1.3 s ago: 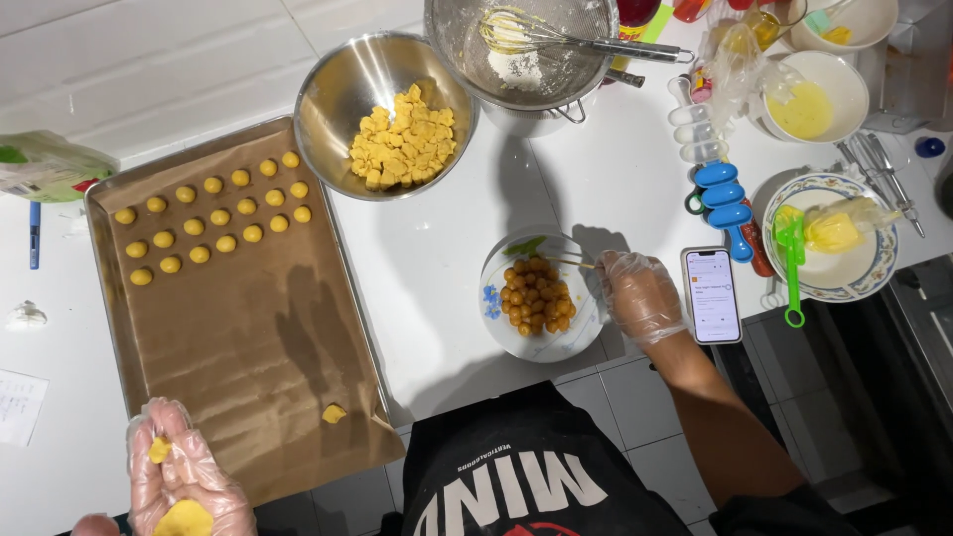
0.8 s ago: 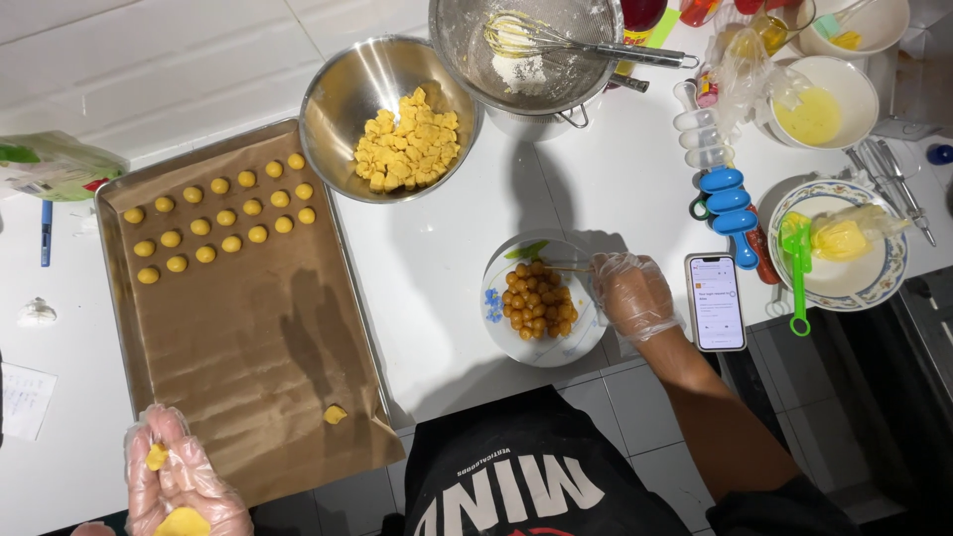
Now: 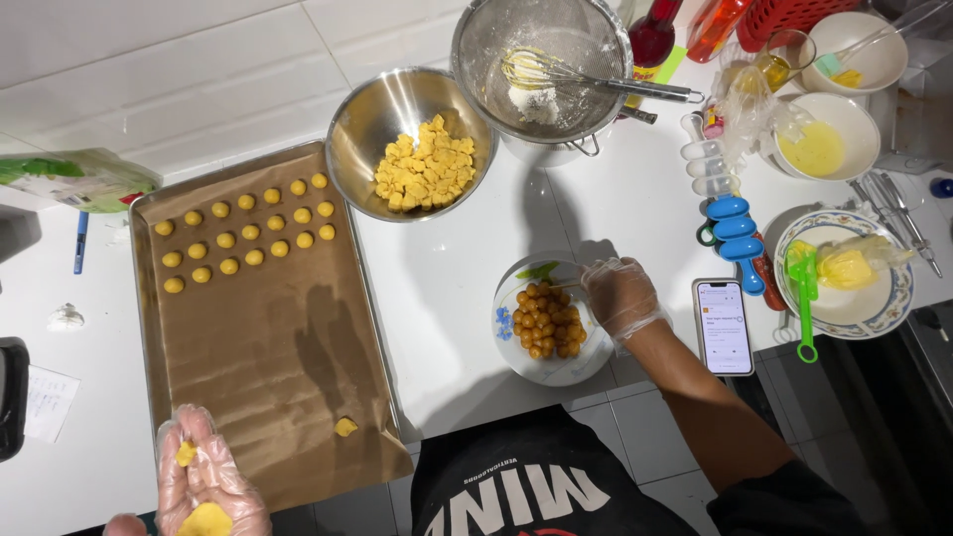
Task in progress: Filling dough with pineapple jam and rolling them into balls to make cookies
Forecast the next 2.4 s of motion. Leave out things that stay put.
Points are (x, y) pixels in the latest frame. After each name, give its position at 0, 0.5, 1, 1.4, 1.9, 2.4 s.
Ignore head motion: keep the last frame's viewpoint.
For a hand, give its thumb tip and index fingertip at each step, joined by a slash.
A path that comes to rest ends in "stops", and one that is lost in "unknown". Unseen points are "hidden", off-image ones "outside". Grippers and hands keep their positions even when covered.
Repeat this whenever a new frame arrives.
flattened yellow dough disc: (204, 523) (275, 453) (403, 375) (394, 401) (393, 409) (396, 422)
small yellow dough scrap: (186, 453) (270, 383) (411, 295) (394, 308) (388, 315) (396, 325)
wooden toothpick: (567, 284) (567, 286) (517, 333) (448, 372) (465, 378) (483, 384)
pineapple jam ball: (542, 289) (544, 288) (490, 338) (413, 385) (410, 390) (402, 405)
left hand: (120, 507)/(178, 423) (209, 424)/(262, 362) (331, 323)/(407, 264) (317, 335)/(394, 276) (314, 348)/(380, 279) (317, 361)/(387, 287)
right hand: (605, 285)/(597, 280) (576, 284)/(587, 284) (529, 326)/(524, 320) (504, 356)/(455, 360) (539, 361)/(436, 369) (540, 376)/(434, 384)

